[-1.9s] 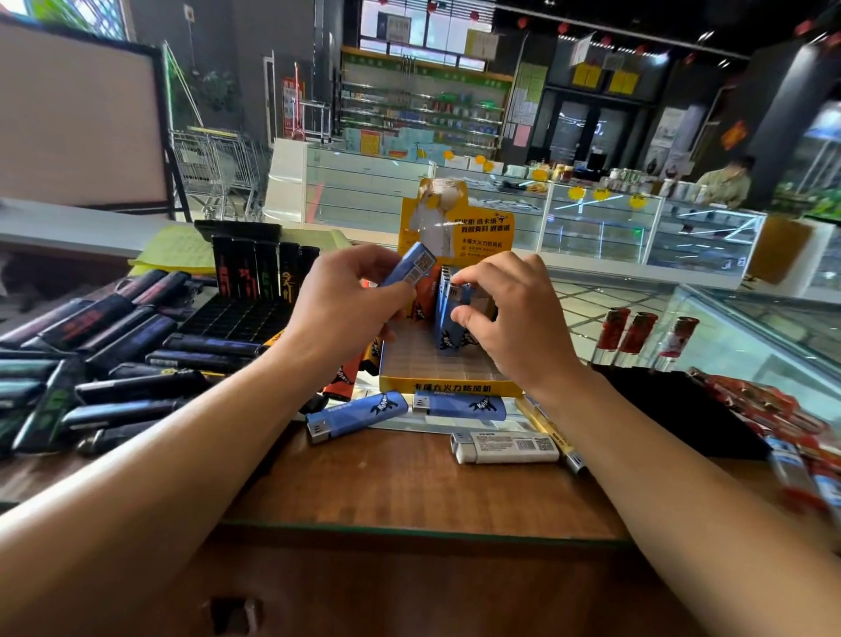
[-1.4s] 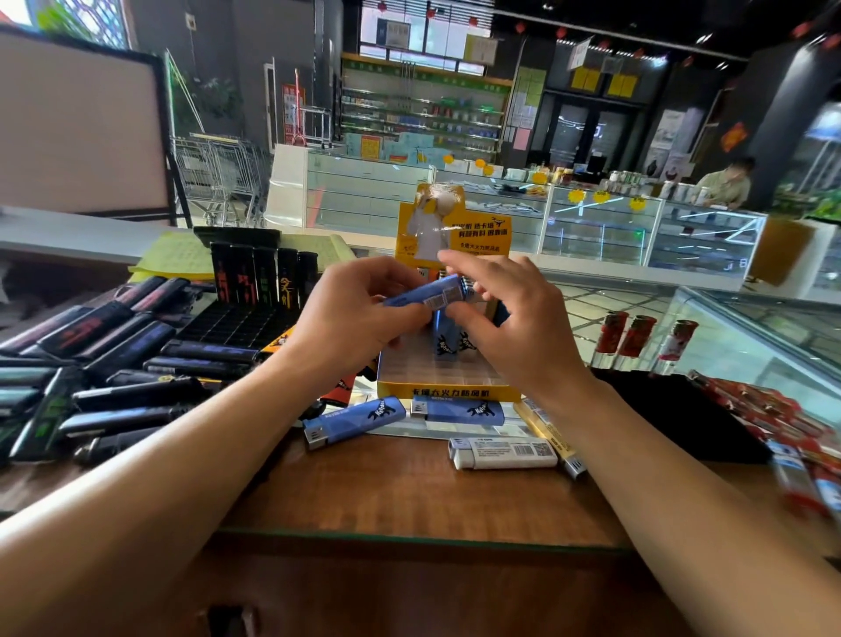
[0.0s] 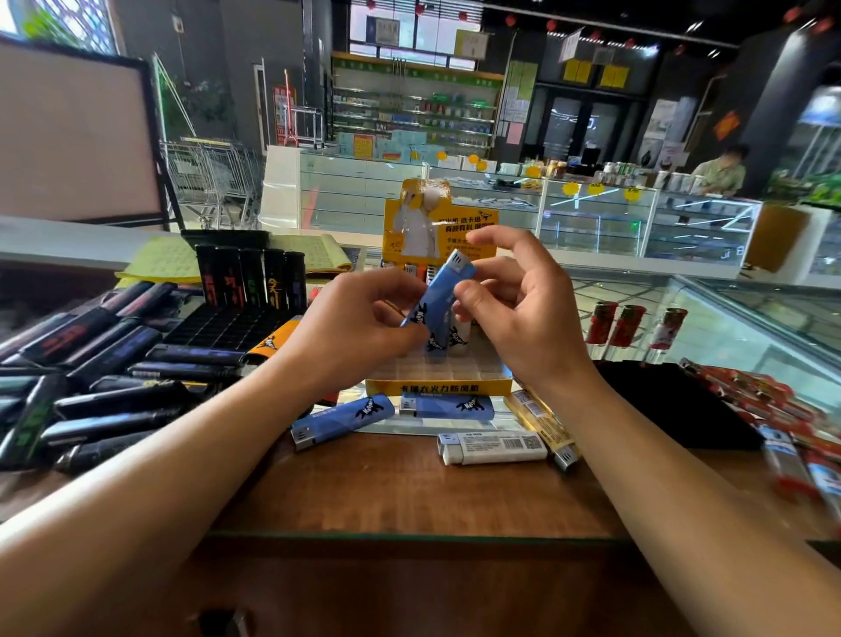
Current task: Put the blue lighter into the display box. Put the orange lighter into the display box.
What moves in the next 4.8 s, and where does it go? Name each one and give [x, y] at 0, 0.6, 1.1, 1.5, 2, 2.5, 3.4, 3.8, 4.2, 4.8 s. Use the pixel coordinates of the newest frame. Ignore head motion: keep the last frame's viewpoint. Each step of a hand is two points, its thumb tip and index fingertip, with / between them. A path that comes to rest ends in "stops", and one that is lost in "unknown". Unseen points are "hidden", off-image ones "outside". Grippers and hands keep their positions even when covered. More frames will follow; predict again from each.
blue lighter: [438, 292] [455, 281] [447, 318] [442, 323] stops
blue lighter: [448, 407] [448, 407] [448, 407] [448, 407] [448, 407] [455, 415] [467, 430] [445, 409] [370, 348] [396, 337]
white lighter: [493, 448] [493, 448] [493, 448] [493, 448] [493, 448] [493, 448] [489, 462] [483, 428] [484, 379] [471, 393]
left hand: [427, 333]/[438, 299] [421, 319]/[429, 289] [421, 339]/[414, 259] [423, 335]/[415, 260] [436, 351]/[434, 299] [480, 402]/[476, 368] [503, 463]/[483, 411] [470, 421]/[446, 438] [442, 384]/[449, 371] [458, 355]/[455, 359]
right hand: [458, 281]/[466, 242] [467, 273]/[480, 245] [446, 306]/[445, 277] [444, 307]/[443, 279] [507, 329]/[493, 305] [520, 393]/[507, 364] [517, 427]/[502, 388] [508, 433]/[498, 393] [506, 378]/[513, 376] [474, 355]/[473, 315]

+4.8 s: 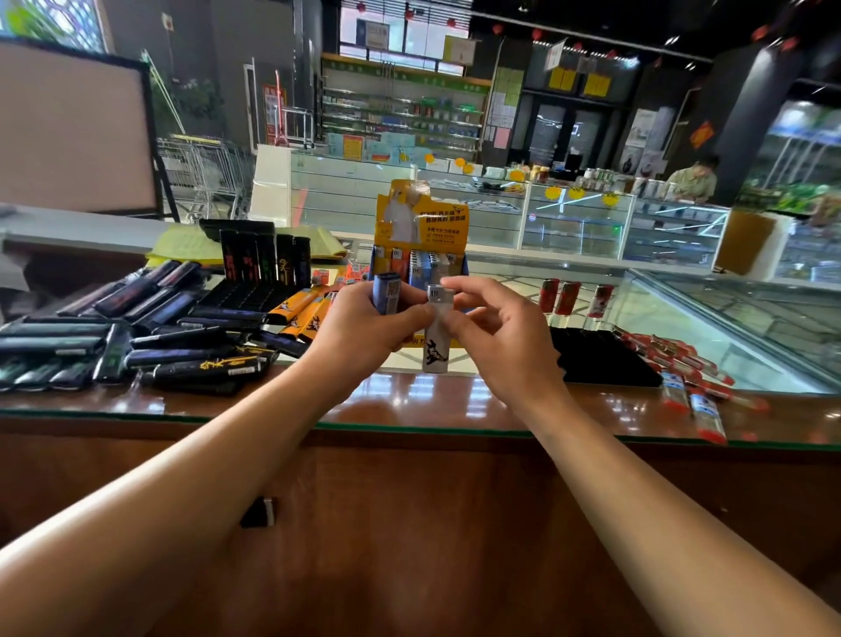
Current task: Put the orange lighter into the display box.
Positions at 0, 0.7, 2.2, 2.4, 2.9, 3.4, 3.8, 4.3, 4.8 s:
blue lighter: [385, 296] [385, 264] [411, 275] [414, 279] [423, 275] [429, 288] [424, 295] stops
white lighter: [438, 328] [447, 276] hidden hidden hidden hidden hidden hidden hidden
left hand: [430, 306]/[428, 309] [387, 260]/[393, 253] [409, 287]/[424, 274] [415, 287]/[429, 269] [409, 308]/[420, 276] [399, 292]/[400, 258] [400, 314]/[399, 260] [405, 308]/[397, 259] [369, 295]/[362, 254]
right hand: [440, 303]/[440, 276] [463, 264]/[465, 250] [423, 269]/[427, 247] [426, 269]/[424, 253] [435, 265]/[444, 243] [436, 275]/[445, 258] [428, 279]/[433, 262] [425, 281]/[429, 267] [423, 280]/[423, 266]

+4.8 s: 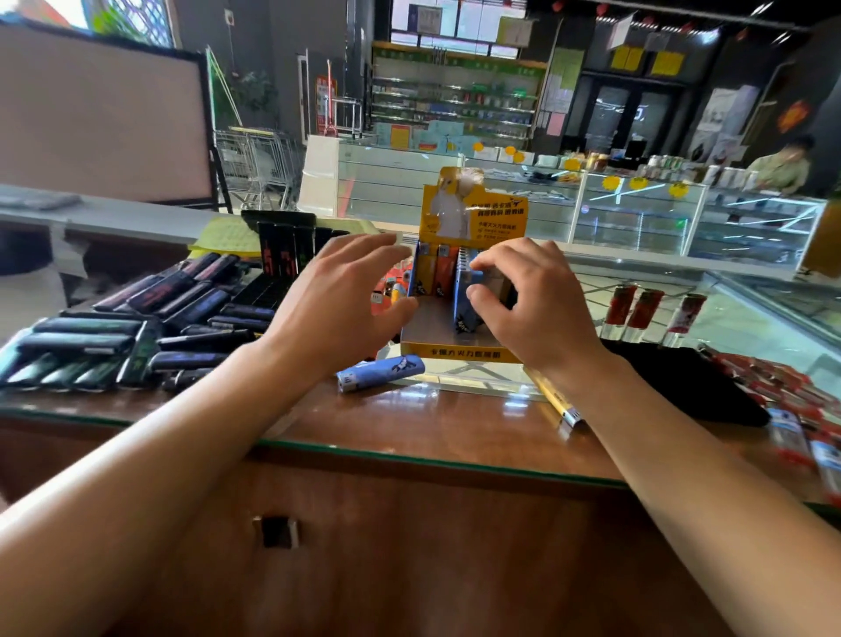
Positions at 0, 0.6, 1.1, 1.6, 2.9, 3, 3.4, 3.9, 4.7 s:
blue lighter: [380, 373] [380, 373] [373, 351] [392, 329] [434, 250] [433, 252] [422, 270] [433, 268] [455, 237]
left hand: [411, 300]/[405, 251] [398, 382]/[380, 304] [384, 350]/[366, 315] [388, 333]/[366, 306] [382, 247]/[383, 248] [382, 244]/[383, 242] [386, 250]/[382, 249] [401, 252]/[397, 247] [379, 239]/[379, 239]
right hand: [473, 283]/[475, 267] [411, 341]/[415, 316] [417, 346]/[418, 320] [424, 349]/[428, 318] [472, 238]/[465, 218] [467, 240]/[468, 229] [433, 277]/[430, 255] [433, 279]/[421, 224] [468, 221]/[460, 187]

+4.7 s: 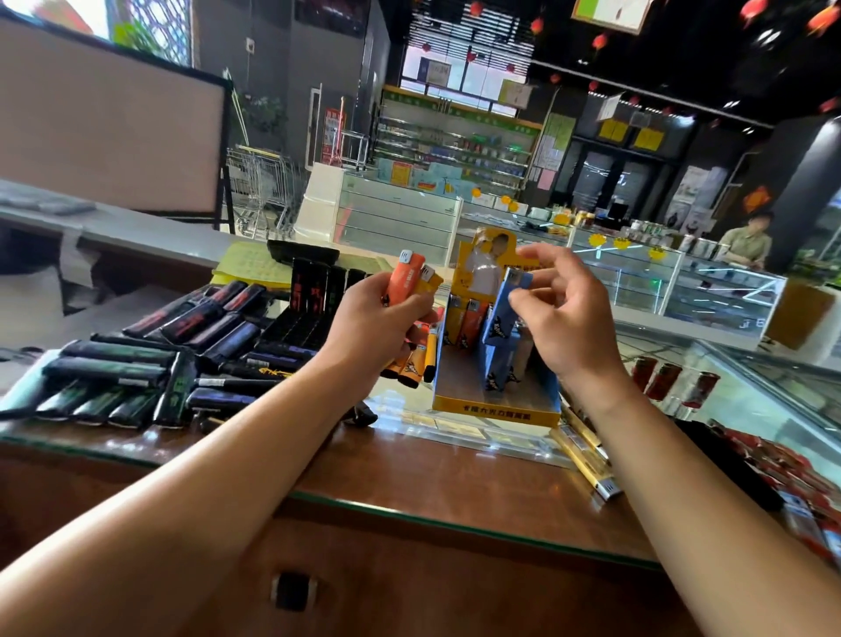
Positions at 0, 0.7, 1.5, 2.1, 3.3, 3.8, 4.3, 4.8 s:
blue lighter: [507, 305] [506, 363] [500, 370] stops
orange lighter: [403, 280] [415, 282] [438, 302] [433, 287] [407, 272] [411, 274] [448, 297] [474, 304]
yellow lighter: [424, 286] [435, 292] [456, 309] [478, 295] hidden hidden hidden hidden
left hand: [427, 295]/[426, 295] [435, 298]/[435, 294] [455, 324]/[450, 321] [457, 313]/[456, 301] [411, 273]/[427, 292] [414, 280]/[431, 296] [450, 318]/[454, 307] [477, 342]/[459, 268]
right hand: [515, 288]/[513, 258] [509, 348]/[504, 325] [507, 347]/[506, 325] [504, 282]/[517, 265] [464, 326]/[462, 312] [449, 339]/[460, 291] [463, 284]/[460, 259] [492, 290]/[489, 274]

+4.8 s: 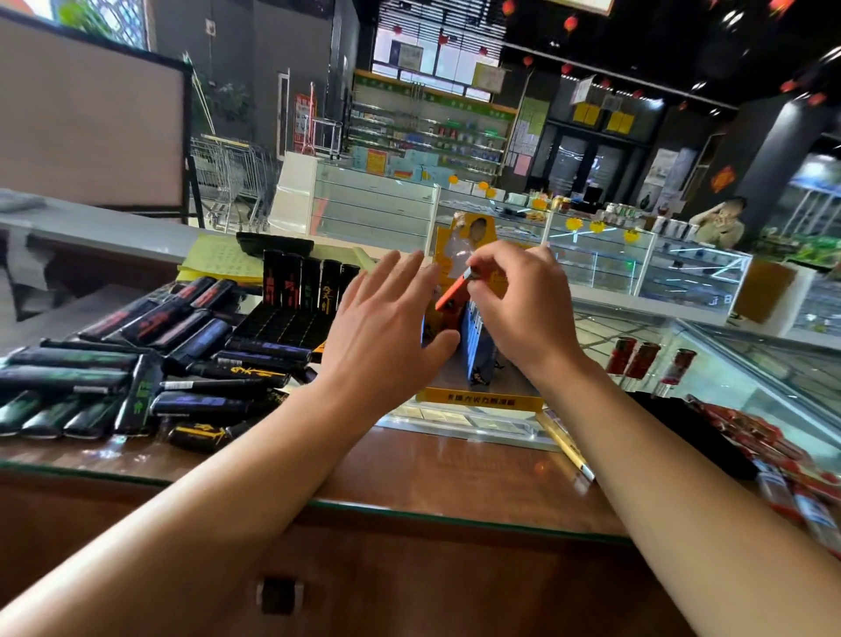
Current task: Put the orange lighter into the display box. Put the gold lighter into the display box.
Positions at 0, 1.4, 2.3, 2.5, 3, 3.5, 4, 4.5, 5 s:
orange lighter: [455, 290] [453, 314] hidden hidden hidden hidden hidden hidden hidden
gold lighter: hidden hidden hidden hidden hidden [577, 445] [565, 458] [560, 483] [552, 471]
gold lighter: [566, 444] hidden hidden hidden [594, 452] [589, 464] [551, 474] [546, 502] [532, 458]
left hand: [459, 329]/[438, 254] [453, 354]/[426, 268] [477, 345]/[475, 293] [520, 373]/[513, 313] [644, 492]/[631, 417] [591, 501]/[586, 494] [550, 466]/[574, 457] [537, 525]/[561, 458] [538, 479]/[543, 444]
right hand: [472, 274]/[468, 259] [446, 334]/[455, 294] [512, 377]/[515, 321] [578, 412]/[577, 356] [681, 458]/[657, 408] [666, 464]/[645, 412] [636, 469]/[619, 417] [598, 475]/[579, 419] [593, 467]/[558, 440]

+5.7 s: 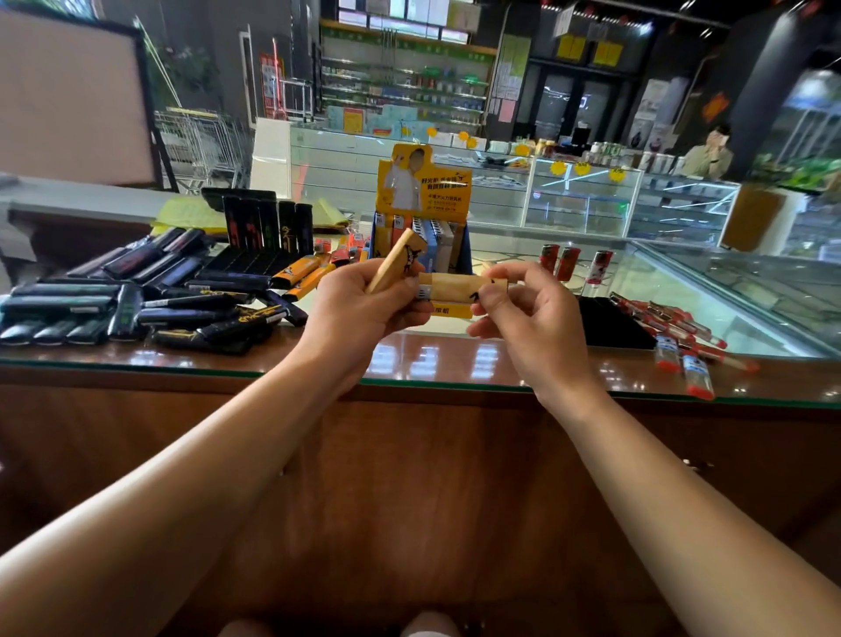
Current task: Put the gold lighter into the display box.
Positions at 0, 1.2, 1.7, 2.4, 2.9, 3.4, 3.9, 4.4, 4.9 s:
gold lighter: [460, 288] [463, 212] [458, 243] hidden hidden hidden hidden hidden hidden
gold lighter: [397, 263] [410, 176] [411, 191] [420, 211] [421, 191] [434, 202] [471, 216] [457, 246] hidden
left hand: [413, 281]/[420, 275] [399, 198]/[405, 198] [407, 196]/[410, 201] [433, 214]/[430, 204] [423, 199]/[427, 179] [435, 210]/[437, 190] [445, 249]/[435, 194] [447, 255]/[431, 196] [442, 238]/[430, 184]
right hand: [482, 282]/[483, 277] [465, 211]/[474, 188] [455, 237]/[455, 224] [439, 211]/[435, 190] [432, 217]/[435, 197] [457, 194]/[457, 173] [488, 202]/[485, 187] [460, 234]/[458, 222] [459, 209]/[457, 186]

